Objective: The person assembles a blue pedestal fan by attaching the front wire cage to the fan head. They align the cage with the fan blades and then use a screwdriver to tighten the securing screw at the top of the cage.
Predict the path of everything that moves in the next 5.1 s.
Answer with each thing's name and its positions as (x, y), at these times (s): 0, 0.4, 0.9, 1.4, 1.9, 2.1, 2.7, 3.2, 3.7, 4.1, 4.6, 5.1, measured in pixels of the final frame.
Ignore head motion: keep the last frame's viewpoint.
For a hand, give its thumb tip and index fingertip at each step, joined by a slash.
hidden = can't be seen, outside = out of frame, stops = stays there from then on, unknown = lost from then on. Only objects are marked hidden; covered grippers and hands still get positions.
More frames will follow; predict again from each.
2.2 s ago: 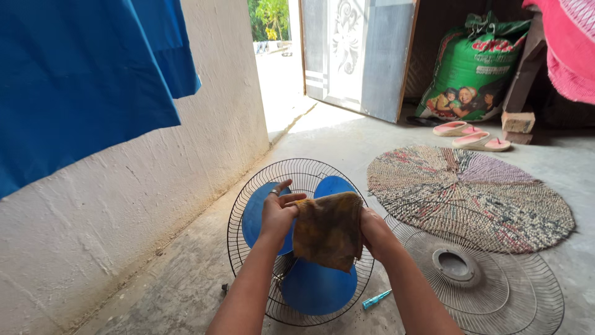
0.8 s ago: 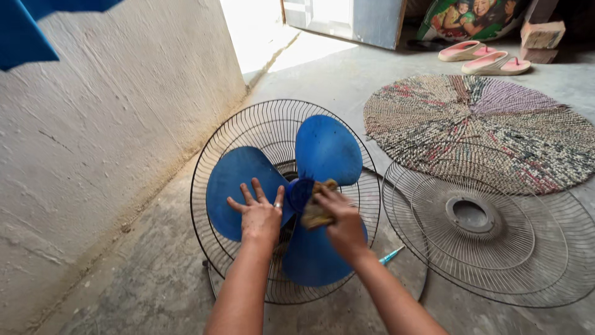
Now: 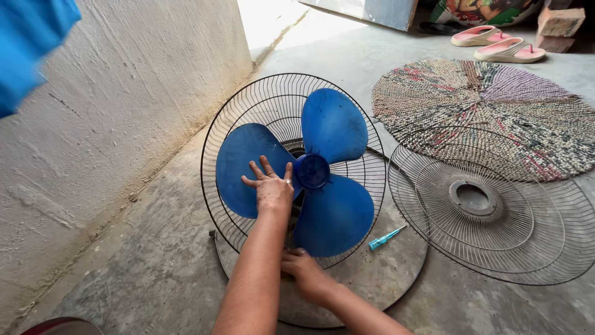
brown-yellow cleaning rag: (311, 244) (305, 270) (335, 237) (397, 225) (383, 282) stops
fan with blue blades: (305, 173) (304, 171) (309, 177) (315, 176) (315, 174) (315, 174) (317, 178) (312, 185) stops
front wire fan cage: (473, 198) (473, 198) (473, 198) (473, 198) (473, 198) (473, 198) (495, 160) (459, 83) (433, 78) (380, 71) (336, 82) (329, 155)
left hand: (273, 194)/(289, 162) (279, 188)/(289, 156) (252, 163)/(223, 142) (236, 149)/(205, 144) (237, 186)/(197, 137) (238, 190)/(196, 138) (240, 194)/(197, 140) (275, 155)/(242, 126) (296, 87)/(273, 67) (382, 41)/outside (270, 141)/(260, 95) (218, 155)/(235, 160)
right hand: (282, 276)/(266, 265) (322, 274)/(320, 264) (352, 241)/(337, 231) (395, 231)/(389, 223) (460, 242)/(468, 273) (452, 247)/(462, 265) (461, 233)/(499, 226) (459, 209)/(496, 177) (456, 184)/(491, 157) (381, 205)/(413, 162) (401, 200)/(384, 197) (409, 226)/(384, 232)

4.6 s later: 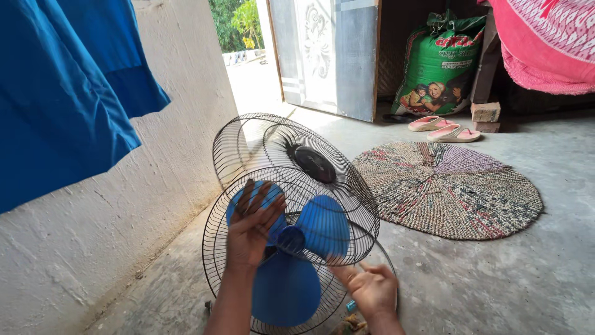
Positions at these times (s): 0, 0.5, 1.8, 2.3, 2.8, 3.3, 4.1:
front wire fan cage: (309, 170) (314, 224) (308, 228) (313, 229) (307, 234) (309, 244) (304, 240)
left hand: (262, 214)/(255, 183) (224, 227)/(237, 231) (246, 230)/(213, 218) (254, 226)/(229, 218) (243, 231)/(214, 215) (242, 237)/(217, 218) (235, 243)/(220, 225)
right hand: (370, 256)/(363, 257) (390, 284)/(371, 292) (368, 294)/(355, 308) (339, 294)/(333, 311) (323, 293)/(329, 316) (320, 310)/(332, 331) (319, 303)/(331, 321)

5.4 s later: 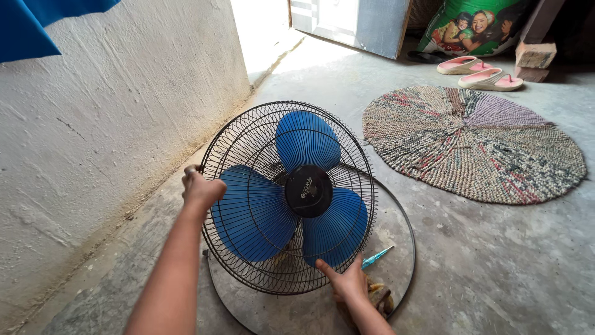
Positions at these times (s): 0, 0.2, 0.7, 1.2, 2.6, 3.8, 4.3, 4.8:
fan with blue blades: (294, 197) (293, 199) (295, 200) (311, 206) (358, 221) (356, 219) (356, 215) (351, 208)
front wire fan cage: (308, 192) (310, 193) (310, 195) (335, 211) (373, 240) (372, 240) (373, 235) (364, 235)
black cage rim ring: (414, 242) (414, 242) (414, 242) (414, 242) (414, 242) (414, 242) (414, 242) (411, 259)
left hand: (217, 197)/(198, 170) (241, 157)/(189, 145) (252, 164)/(215, 152) (292, 174)/(250, 144) (360, 204)/(340, 123) (355, 181)/(346, 125) (371, 184)/(361, 110) (352, 187)/(347, 113)
right hand: (318, 263)/(364, 259) (317, 264)/(362, 252) (320, 264)/(361, 253) (326, 263)/(353, 266) (378, 136)/(377, 117) (377, 136)/(372, 126) (381, 129)/(380, 115) (390, 276)/(411, 275)

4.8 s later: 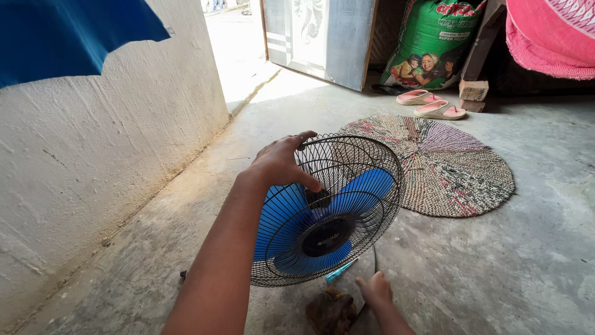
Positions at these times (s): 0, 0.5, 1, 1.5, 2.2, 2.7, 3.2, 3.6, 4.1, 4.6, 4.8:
fan with blue blades: (316, 214) (316, 214) (315, 216) (313, 216) (303, 212) (296, 212) (305, 215) (307, 215) stops
front wire fan cage: (327, 236) (326, 236) (326, 237) (325, 238) (315, 233) (309, 233) (316, 236) stops
black cage rim ring: (376, 262) (387, 279) (361, 50) (328, 71) (297, 131) (290, 133) (301, 137) (304, 137) (309, 140) stops
left hand: (316, 195)/(313, 134) (314, 194)/(312, 134) (316, 195)/(318, 133) (314, 199)/(315, 135) (298, 193)/(283, 146) (298, 193)/(279, 146) (320, 187)/(292, 140) (319, 186)/(290, 148) (324, 190)/(300, 148) (325, 186)/(302, 147) (326, 186)/(290, 153)
right hand: (357, 279)/(376, 277) (417, 217)/(414, 218) (442, 97)/(442, 104) (366, 65)/(377, 73) (313, 135)/(317, 130) (311, 131)/(309, 129) (327, 127)/(320, 125) (327, 131)/(330, 144) (334, 130)/(340, 151) stops

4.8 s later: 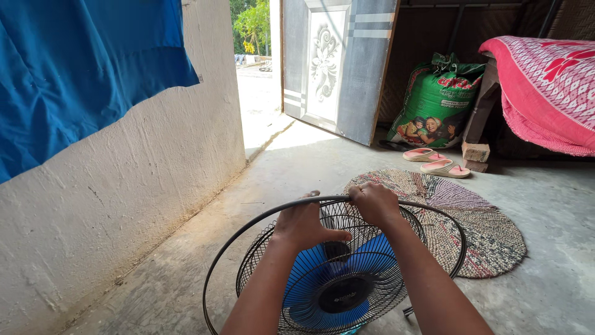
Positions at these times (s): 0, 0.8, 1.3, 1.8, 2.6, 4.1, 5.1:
fan with blue blades: (336, 270) (338, 267) (338, 267) (340, 271) (332, 274) (319, 276) (298, 270)
front wire fan cage: (344, 293) (344, 288) (343, 288) (342, 292) (331, 300) (316, 304) (300, 297)
black cage rim ring: (335, 197) (342, 194) (343, 193) (343, 196) (340, 206) (339, 216) (325, 207)
left hand: (351, 243)/(315, 209) (315, 224)/(290, 212) (312, 223)/(299, 205) (310, 231)/(298, 217) (355, 256)/(333, 211) (347, 192)/(320, 208) (324, 200)/(294, 212)
right hand: (355, 190)/(357, 207) (365, 185)/(364, 202) (368, 184)/(376, 198) (367, 189)/(372, 203) (348, 193)/(353, 209) (345, 195)/(351, 224) (370, 224)/(365, 211)

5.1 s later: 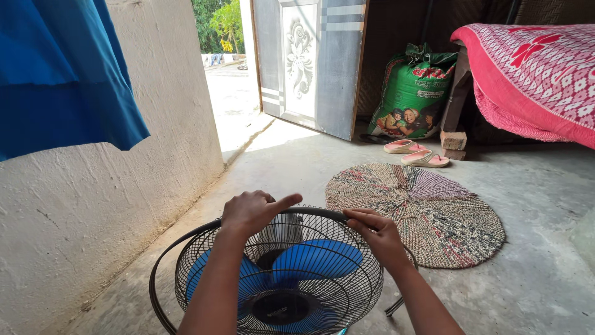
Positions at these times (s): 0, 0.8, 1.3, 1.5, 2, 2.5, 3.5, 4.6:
fan with blue blades: (277, 279) (270, 278) (264, 275) (262, 275) (258, 271) (259, 269) (299, 273) (287, 277)
front wire fan cage: (280, 307) (275, 304) (274, 298) (275, 295) (270, 290) (270, 289) (298, 294) (285, 302)
black cage rim ring: (302, 210) (296, 203) (279, 192) (274, 187) (266, 180) (264, 175) (290, 180) (268, 182)
left hand: (299, 203)/(271, 218) (291, 214)/(259, 206) (267, 201)/(239, 212) (262, 194)/(228, 216) (255, 189)/(233, 201) (248, 220)/(226, 190) (207, 290)/(210, 282) outside/(219, 331)
right hand: (349, 224)/(344, 212) (340, 217)/(335, 205) (367, 253)/(361, 250) (347, 294)/(356, 278) (322, 303)/(341, 286) (325, 304)/(332, 292) (349, 243)/(365, 211) (273, 243)/(280, 184)

